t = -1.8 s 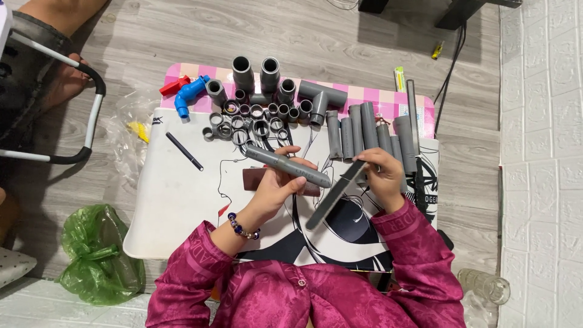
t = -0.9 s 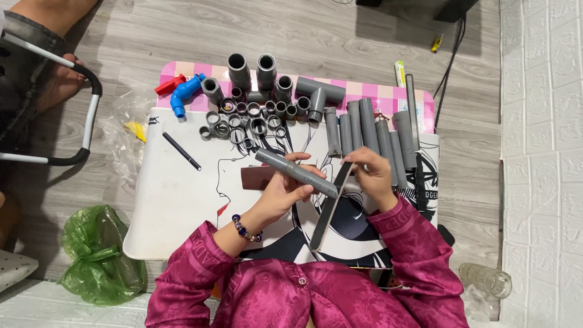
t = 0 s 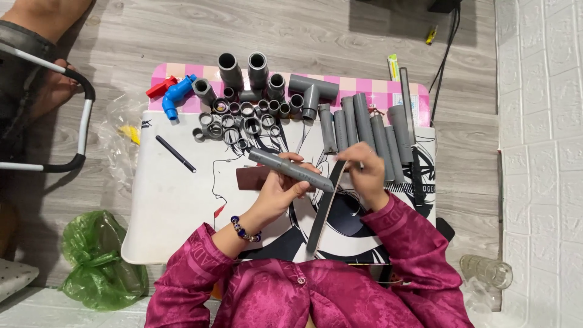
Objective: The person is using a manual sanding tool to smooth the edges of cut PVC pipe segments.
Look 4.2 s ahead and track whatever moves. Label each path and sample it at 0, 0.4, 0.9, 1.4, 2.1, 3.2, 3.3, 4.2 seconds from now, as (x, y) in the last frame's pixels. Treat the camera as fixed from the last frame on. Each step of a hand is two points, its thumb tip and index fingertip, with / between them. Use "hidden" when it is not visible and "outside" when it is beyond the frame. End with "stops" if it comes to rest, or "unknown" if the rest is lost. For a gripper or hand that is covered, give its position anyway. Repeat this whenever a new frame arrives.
gray PVC pipe with tapered end: (291, 170) (288, 174) (287, 171) (281, 164) (288, 167) (284, 153) stops
long black sanding file: (325, 207) (413, 95) (340, 183) (329, 178) (336, 192) (357, 172) (351, 173) (488, 143)
left hand: (306, 182)/(299, 160) (306, 185)/(294, 164) (303, 184)/(292, 148) (298, 176)/(289, 149) (306, 183)/(294, 154) (288, 170)/(273, 133) (290, 171)/(275, 133) (294, 176)/(276, 133)
right hand: (344, 159)/(338, 159) (406, 122)/(403, 130) (358, 151)/(354, 150) (363, 161)/(361, 159) (355, 185)/(352, 186) (387, 166)/(379, 160) (381, 168)/(371, 163) (530, 106)/(529, 113)

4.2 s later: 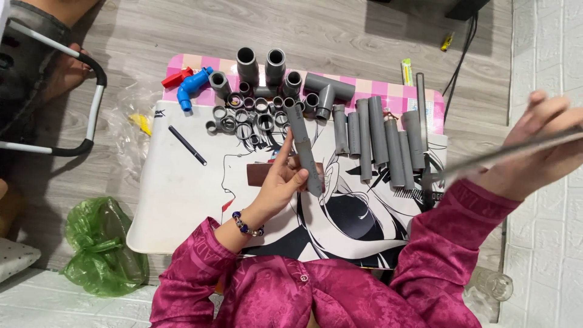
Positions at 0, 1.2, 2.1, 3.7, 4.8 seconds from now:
gray PVC pipe with tapered end: (303, 149) (285, 158) (298, 150) stops
long black sanding file: (510, 153) (555, 171) (357, 186) hidden (570, 233)
right hand: (558, 118)/(556, 125) outside/(577, 148) (368, 197)/(370, 190) unknown

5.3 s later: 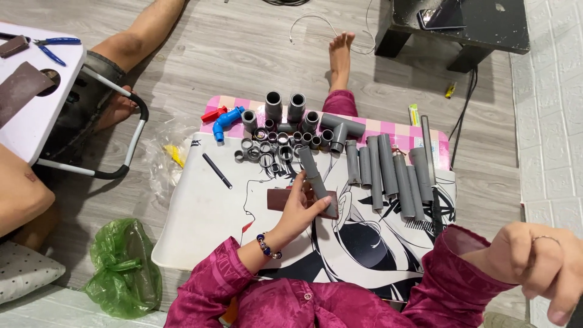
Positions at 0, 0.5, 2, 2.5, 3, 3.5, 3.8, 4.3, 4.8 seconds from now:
gray PVC pipe with tapered end: (316, 180) (321, 184) (332, 187) (331, 186) (331, 185) (329, 185) stops
long black sanding file: (578, 312) (450, 230) (387, 150) (387, 151) (385, 152) (381, 158) (381, 158) (365, 238) (367, 223)
left hand: (325, 201)/(311, 169) (328, 203)/(318, 176) (331, 197)/(335, 182) (330, 197)/(326, 178) (332, 198)/(328, 174) (335, 207)/(326, 172) (334, 206)/(325, 172) (331, 204)/(325, 169) (336, 210)/(327, 174)
right hand: (574, 299)/(559, 320) (502, 200)/(490, 212) (419, 184)/(420, 170) (419, 184)/(419, 171) (418, 183)/(418, 172) (415, 185)/(415, 172) (415, 184)/(416, 173) (408, 228)/(397, 223) (371, 222)/(372, 222)

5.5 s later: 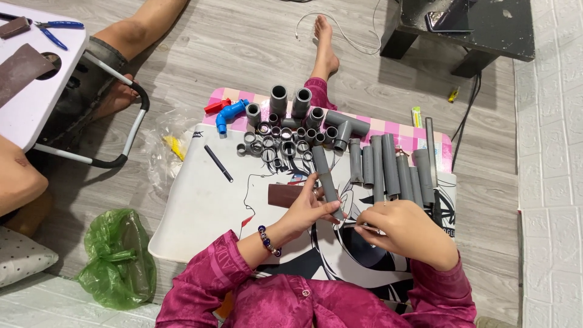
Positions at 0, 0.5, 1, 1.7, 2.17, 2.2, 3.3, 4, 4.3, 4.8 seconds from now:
long black sanding file: (369, 228) (415, 232) (427, 211) (454, 187) (444, 181) (444, 181) (458, 201) (470, 209) (459, 194) (465, 200)
right hand: (361, 224)/(369, 227) (432, 239)/(423, 232) (457, 223)/(442, 213) (487, 202)/(470, 192) (471, 183)/(458, 179) (470, 184)/(458, 179) (497, 242)/(485, 213) (513, 260)/(505, 230) (499, 237)/(493, 207) (506, 249)/(505, 220)

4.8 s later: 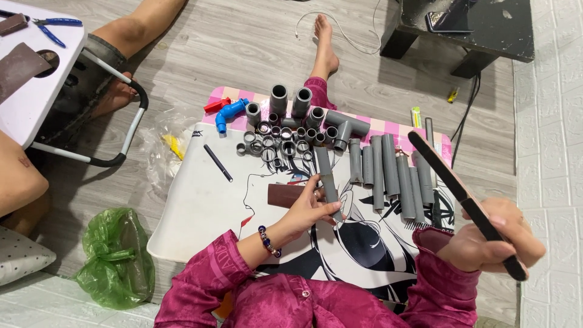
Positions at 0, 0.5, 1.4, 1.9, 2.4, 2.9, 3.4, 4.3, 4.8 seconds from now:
long black sanding file: (465, 201) (456, 190) (454, 188) (456, 192) (456, 194) (404, 185) (487, 195) (398, 174) (536, 203)
right hand: (508, 250)/(506, 222) (493, 229)/(483, 202) (489, 227)/(485, 201) (492, 236)/(486, 207) (490, 238)/(484, 209) (399, 189)/(395, 172) (493, 235)/(508, 228) (397, 178)/(392, 168) (518, 257)/(535, 235)

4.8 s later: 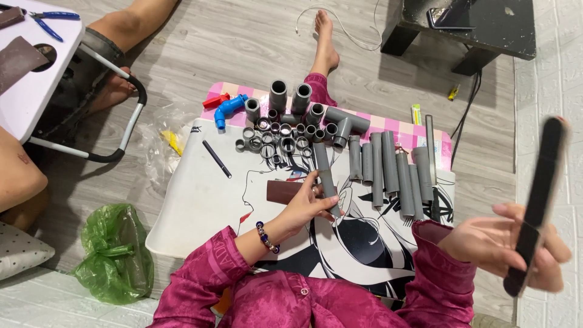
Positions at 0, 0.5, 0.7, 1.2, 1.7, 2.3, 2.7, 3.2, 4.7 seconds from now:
gray PVC pipe with tapered end: (326, 179) (326, 180) (325, 180) (324, 178) (320, 179) (309, 175) (306, 187) (309, 198) (308, 183)
long black sanding file: (537, 206) (466, 169) (430, 156) (441, 188) (338, 238) (349, 250) (354, 241) (374, 236) (374, 231)
left hand: (334, 200)/(327, 170) (334, 202)/(327, 172) (333, 201)/(325, 171) (333, 198)/(324, 169) (333, 203)/(328, 170) (318, 185)/(325, 175) (328, 195)/(322, 186) (338, 206)/(327, 195) (326, 195)/(314, 164)
right hand: (518, 259)/(536, 238) (480, 210)/(490, 201) (434, 178)/(438, 169) (437, 226)/(443, 207) (332, 240)/(330, 235) (325, 245)/(323, 232) (336, 227)/(334, 219) (353, 220)/(350, 213) (353, 229)/(349, 216)

